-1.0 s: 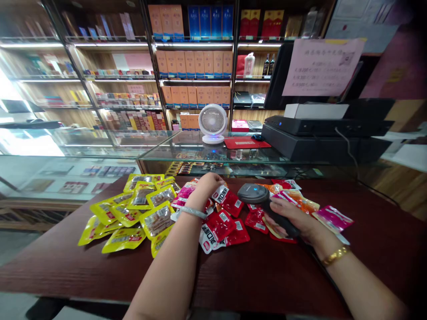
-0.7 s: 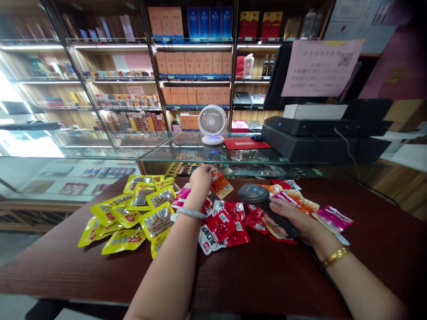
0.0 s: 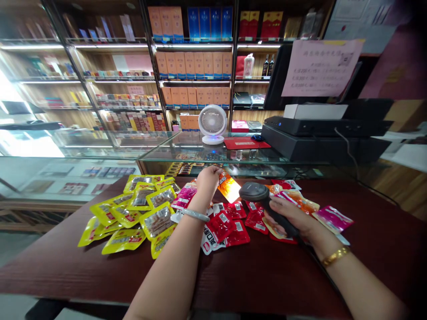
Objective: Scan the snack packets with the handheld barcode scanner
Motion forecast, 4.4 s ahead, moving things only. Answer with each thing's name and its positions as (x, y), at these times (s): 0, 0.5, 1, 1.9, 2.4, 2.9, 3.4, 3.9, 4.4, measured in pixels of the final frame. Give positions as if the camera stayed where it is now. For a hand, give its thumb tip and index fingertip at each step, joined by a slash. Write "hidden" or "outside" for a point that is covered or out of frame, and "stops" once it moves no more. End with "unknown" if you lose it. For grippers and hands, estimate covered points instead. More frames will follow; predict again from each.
handheld barcode scanner: (262, 200) (263, 198) (263, 198) (264, 196) (265, 196) (266, 196) (264, 240) (269, 246) (265, 249)
red snack packet: (234, 210) (234, 210) (234, 209) (231, 192) (254, 203) stops
red snack packet: (237, 234) (237, 234) (237, 234) (237, 234) (237, 234) (237, 234) (233, 228) (236, 212) (238, 211)
left hand: (221, 170)/(221, 173) (243, 189)/(244, 188) (232, 210)/(227, 199) (229, 199)/(226, 187) (247, 198)/(251, 187) (234, 234)/(227, 213) (229, 217)/(229, 210) (233, 227)/(225, 214) (231, 213)/(231, 213)
right hand: (268, 203)/(262, 204) (270, 202)/(267, 207) (270, 201)/(267, 208) (270, 200)/(269, 208) (272, 200)/(271, 209) (273, 198)/(276, 211) (267, 251)/(262, 254) (277, 258)/(266, 260) (266, 264)/(259, 259)

